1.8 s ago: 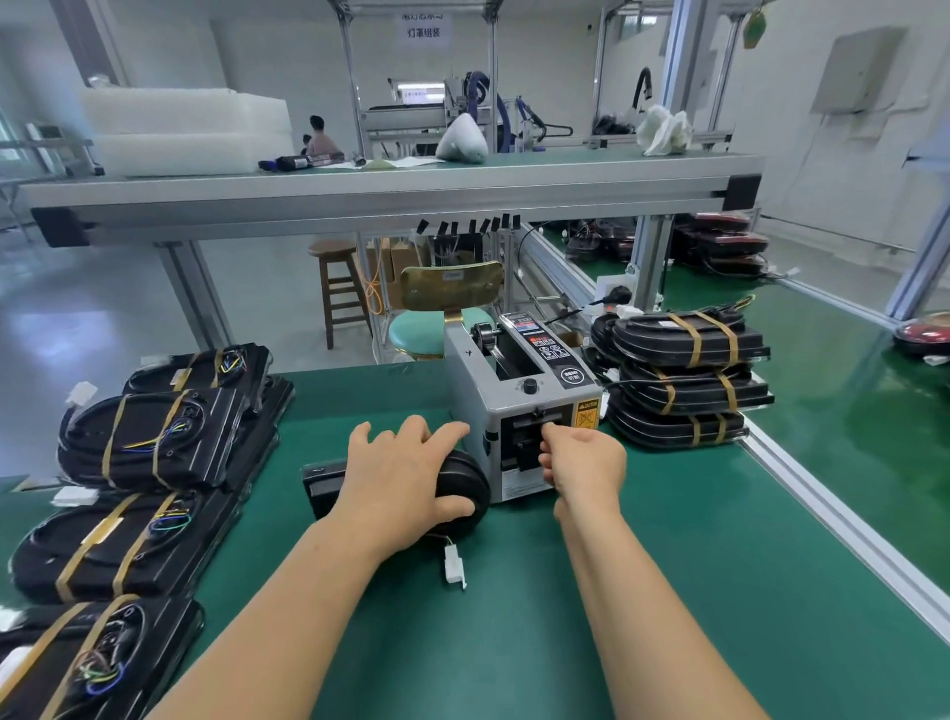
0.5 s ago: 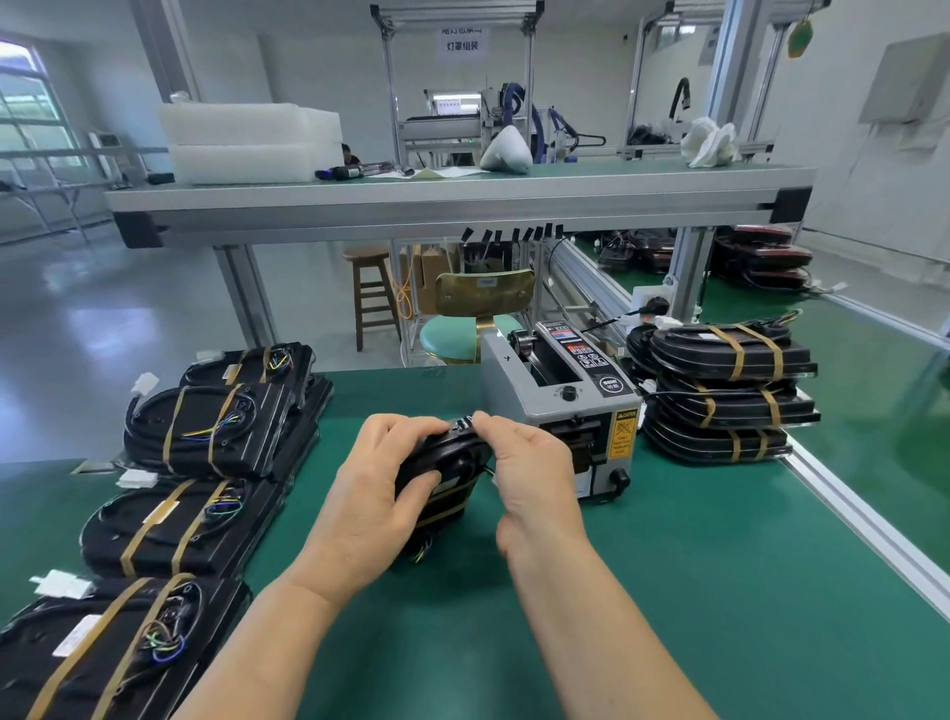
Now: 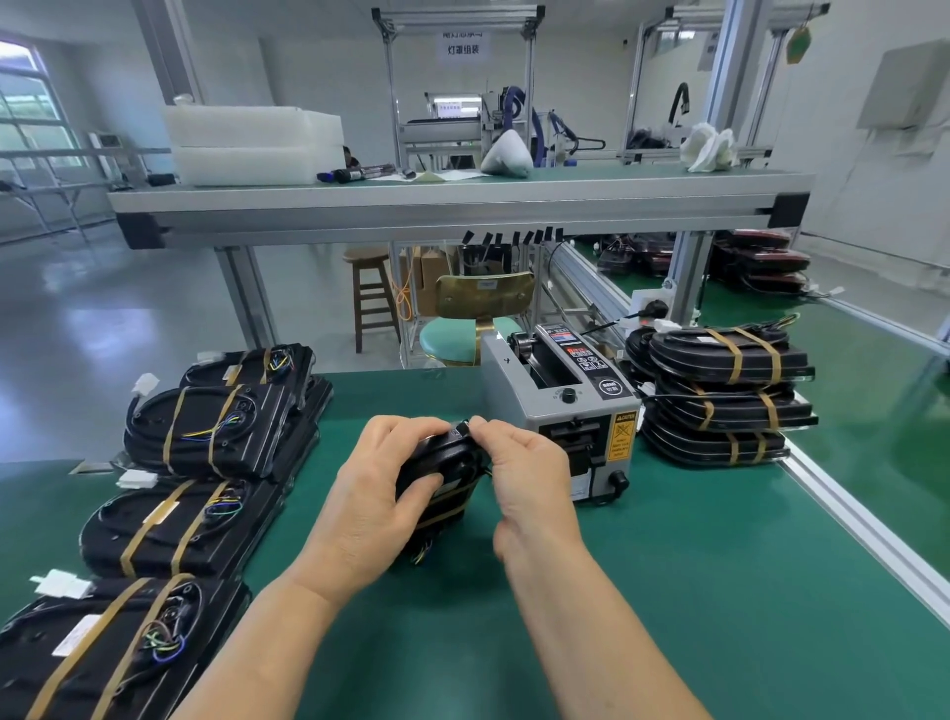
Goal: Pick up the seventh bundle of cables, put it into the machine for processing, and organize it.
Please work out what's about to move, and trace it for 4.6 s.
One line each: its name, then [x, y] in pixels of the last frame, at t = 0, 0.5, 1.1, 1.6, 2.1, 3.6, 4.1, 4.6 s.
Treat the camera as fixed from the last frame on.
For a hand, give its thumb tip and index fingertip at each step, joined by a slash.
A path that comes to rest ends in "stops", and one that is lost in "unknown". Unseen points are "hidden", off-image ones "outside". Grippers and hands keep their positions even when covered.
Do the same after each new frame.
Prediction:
left hand: [430, 478]/[453, 428] [430, 479]/[450, 422] [432, 479]/[458, 421] [433, 479]/[459, 424] [430, 481]/[456, 425] [459, 447]/[432, 416] [417, 484]/[442, 432] [405, 521]/[419, 440]
right hand: [466, 425]/[468, 442] [461, 420]/[462, 444] [460, 423]/[463, 432] [464, 421]/[472, 437] [460, 425]/[460, 437] [531, 437]/[523, 432] [587, 439]/[579, 450] [571, 447]/[566, 450]

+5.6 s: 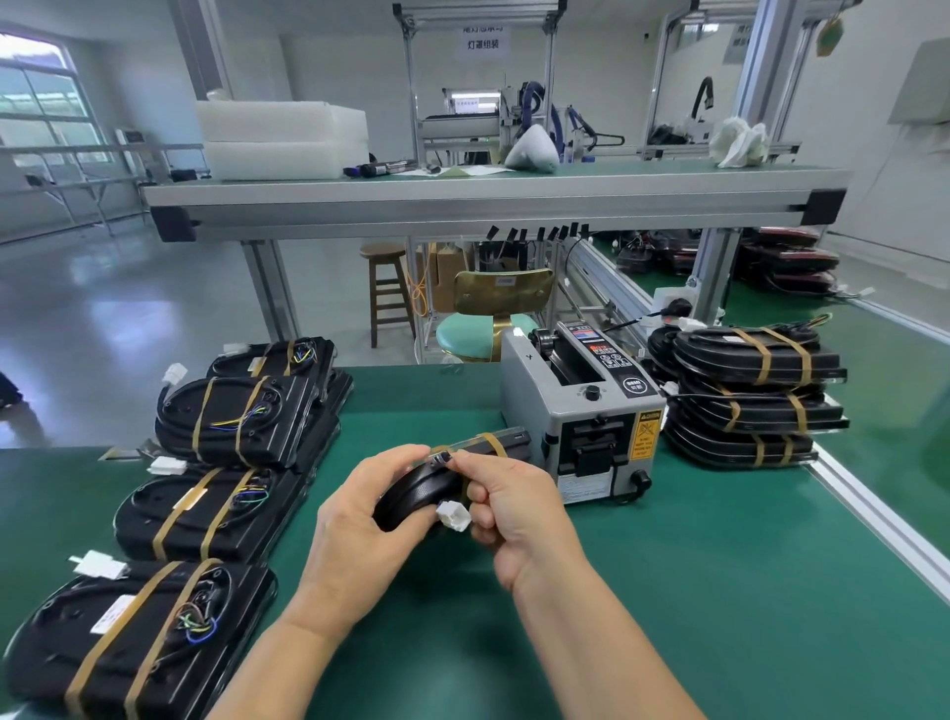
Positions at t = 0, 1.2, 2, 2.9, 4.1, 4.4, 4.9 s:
black cable bundle unit with tan bands: [445, 482] [443, 497] [436, 496] [459, 494] stops
left hand: [433, 512]/[429, 451] [424, 518]/[424, 468] [396, 471]/[427, 457] [490, 483]/[477, 413] [473, 493]/[482, 427] [480, 487]/[493, 431] [474, 488]/[462, 443]
right hand: [449, 459]/[449, 466] [504, 448]/[494, 451] [604, 439]/[600, 445] [500, 433]/[497, 434] [501, 440]/[490, 444] [505, 441]/[494, 445] [484, 420]/[493, 442]

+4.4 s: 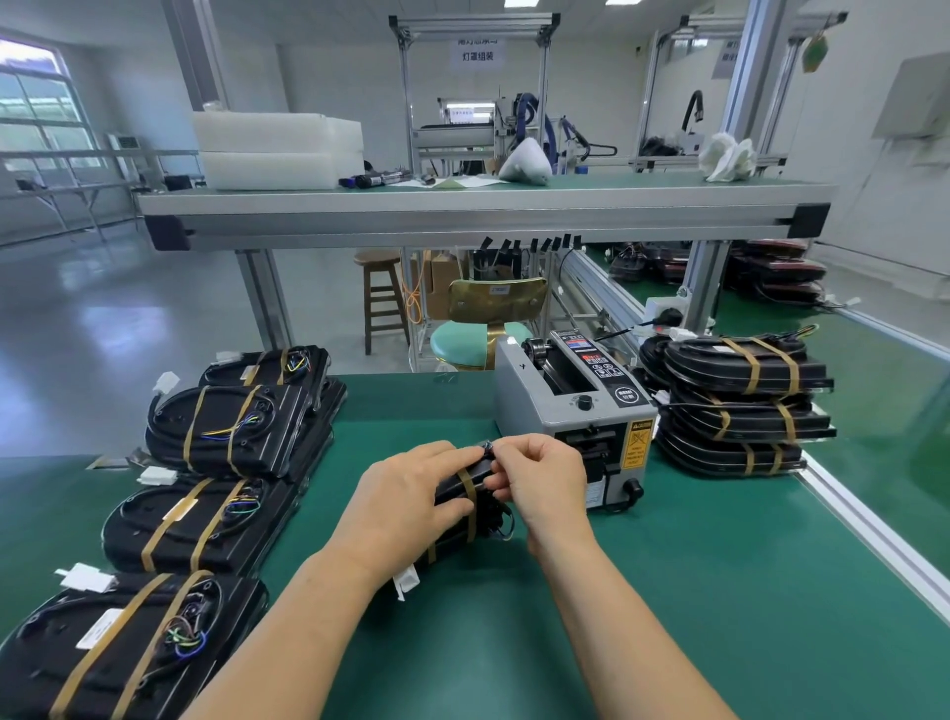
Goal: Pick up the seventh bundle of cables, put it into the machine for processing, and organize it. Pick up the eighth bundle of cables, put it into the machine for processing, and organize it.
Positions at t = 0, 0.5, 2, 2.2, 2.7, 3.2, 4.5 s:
black cable bundle unit with tan bands: [453, 509] [452, 506] [304, 463] [233, 472] [169, 494] [186, 497] [262, 498]
left hand: [473, 497]/[487, 441] [467, 498]/[455, 453] [265, 440]/[211, 450] [164, 439]/[132, 453] [77, 464]/[72, 463] [136, 460]/[76, 458] [626, 547]/[615, 548]
right hand: [498, 451]/[488, 455] [477, 430]/[486, 452] [371, 438]/[378, 458] [313, 429]/[336, 465] [198, 476]/[225, 492] [242, 483]/[289, 458] [631, 497]/[622, 503]

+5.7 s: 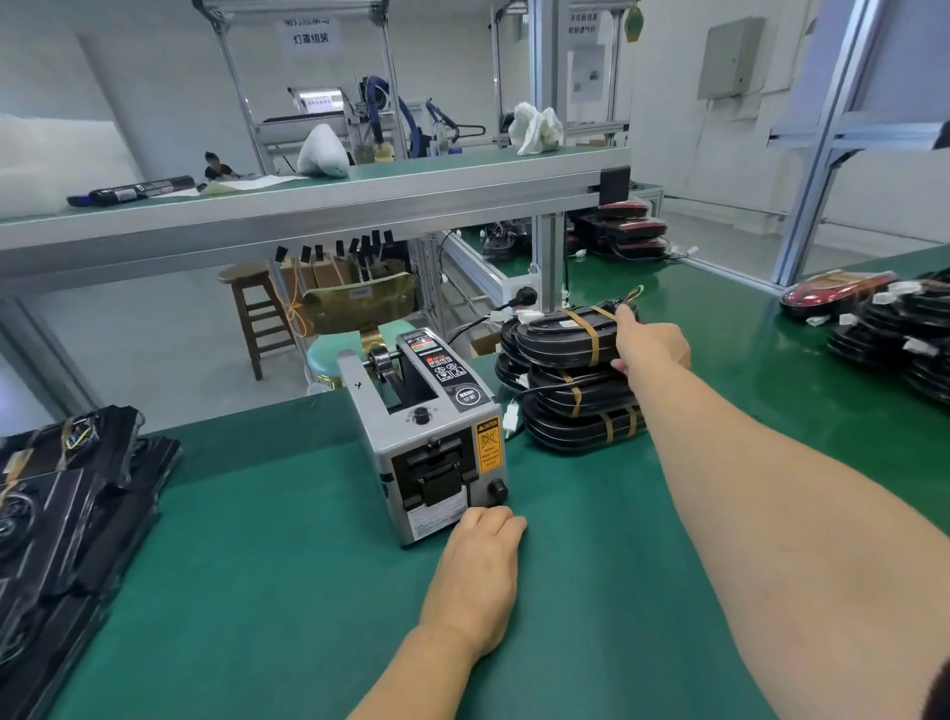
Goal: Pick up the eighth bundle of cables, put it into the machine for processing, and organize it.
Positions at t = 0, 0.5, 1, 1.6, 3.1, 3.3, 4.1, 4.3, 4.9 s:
black cable bundle unit with tan bands: [579, 336] [583, 334] [571, 339] [434, 395] [311, 519] [309, 522] [314, 517] [316, 516] [330, 512]
left hand: [512, 530]/[527, 515] [505, 529]/[522, 498] [486, 547]/[506, 528] [378, 587]/[406, 568] [232, 506]/[146, 434] [229, 508]/[161, 438] [231, 501]/[165, 439] [233, 491]/[170, 439] [266, 473]/[191, 439]
right hand: [630, 304]/[638, 336] [623, 310]/[656, 336] [603, 310]/[626, 330] [452, 386]/[491, 372] [294, 511]/[298, 417] [298, 512]/[298, 418] [295, 509]/[302, 417] [293, 506]/[300, 416] [322, 503]/[339, 414]

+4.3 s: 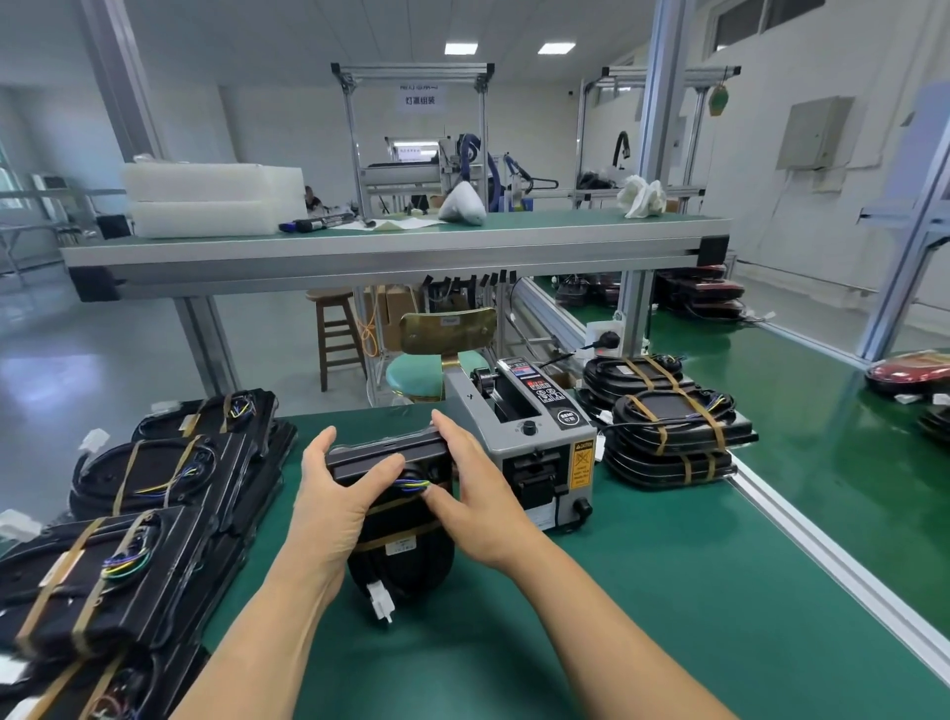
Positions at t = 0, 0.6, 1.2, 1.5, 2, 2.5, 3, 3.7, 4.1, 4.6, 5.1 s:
black cable bundle unit with tan bands: [396, 514] [401, 512] [402, 516] [406, 514] [409, 516] [409, 516] [410, 515] [412, 514] [419, 517] stops
left hand: [396, 459]/[337, 415] [414, 452]/[352, 418] [412, 450]/[353, 421] [418, 448]/[358, 420] [422, 447]/[363, 421] [417, 446]/[365, 420] [418, 445]/[366, 419] [425, 449]/[373, 419] [394, 458]/[392, 423] [410, 451]/[405, 447] [401, 451]/[392, 447]
right hand: [427, 484]/[437, 412] [447, 486]/[465, 416] [486, 468]/[486, 428] [543, 450]/[543, 448] [574, 469]/[574, 462] [569, 479]/[563, 466] [562, 474]/[552, 474] [541, 477]/[539, 478] [542, 476]/[535, 476] [446, 448]/[440, 450] [426, 452]/[418, 450]

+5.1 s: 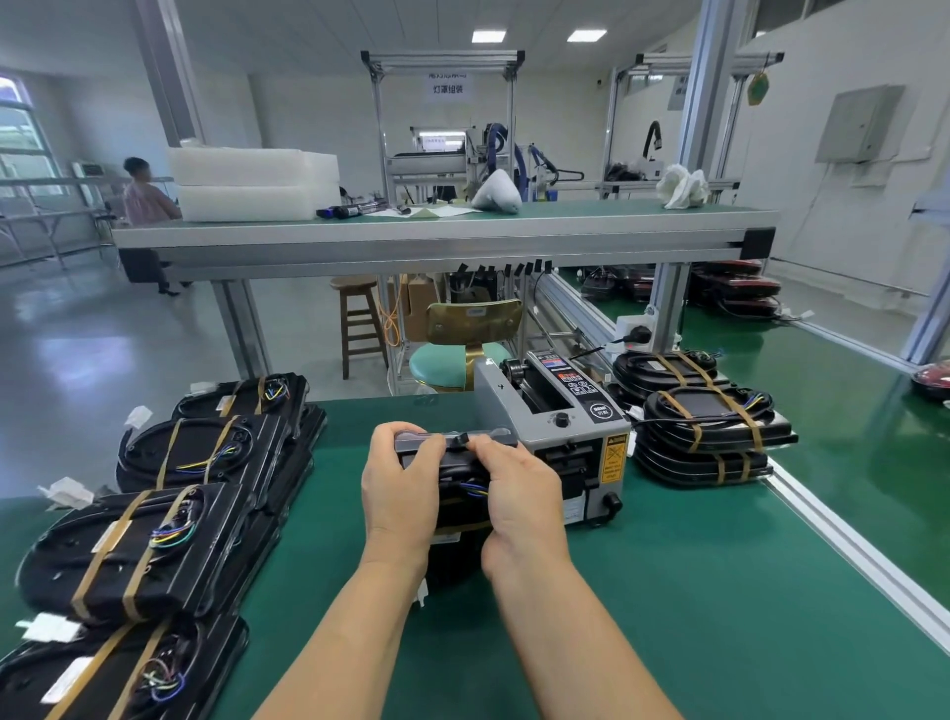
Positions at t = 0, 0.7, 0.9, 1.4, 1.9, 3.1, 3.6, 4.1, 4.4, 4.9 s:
black cable bundle unit with tan bands: [457, 502] [454, 505] [455, 505] [450, 505] [442, 508] [481, 525] [476, 524] [495, 546] [480, 544] [492, 548]
small piece of black tape: hidden hidden hidden hidden hidden hidden hidden [548, 452] [466, 453] [448, 464]
left hand: [436, 438]/[427, 433] [446, 435]/[421, 435] [449, 437]/[423, 435] [444, 459]/[428, 438] [438, 448]/[414, 452] [482, 492]/[470, 470] [468, 487]/[459, 469] [462, 522]/[454, 489] [447, 514]/[457, 495] [449, 480]/[444, 473]
right hand: [461, 439]/[455, 437] [459, 438]/[446, 442] [463, 440]/[452, 448] [452, 428]/[496, 413] [479, 431]/[474, 417] [584, 462]/[580, 460] [577, 459]/[571, 464] [551, 446]/[548, 448] [470, 447]/[468, 456] [451, 456]/[451, 468]

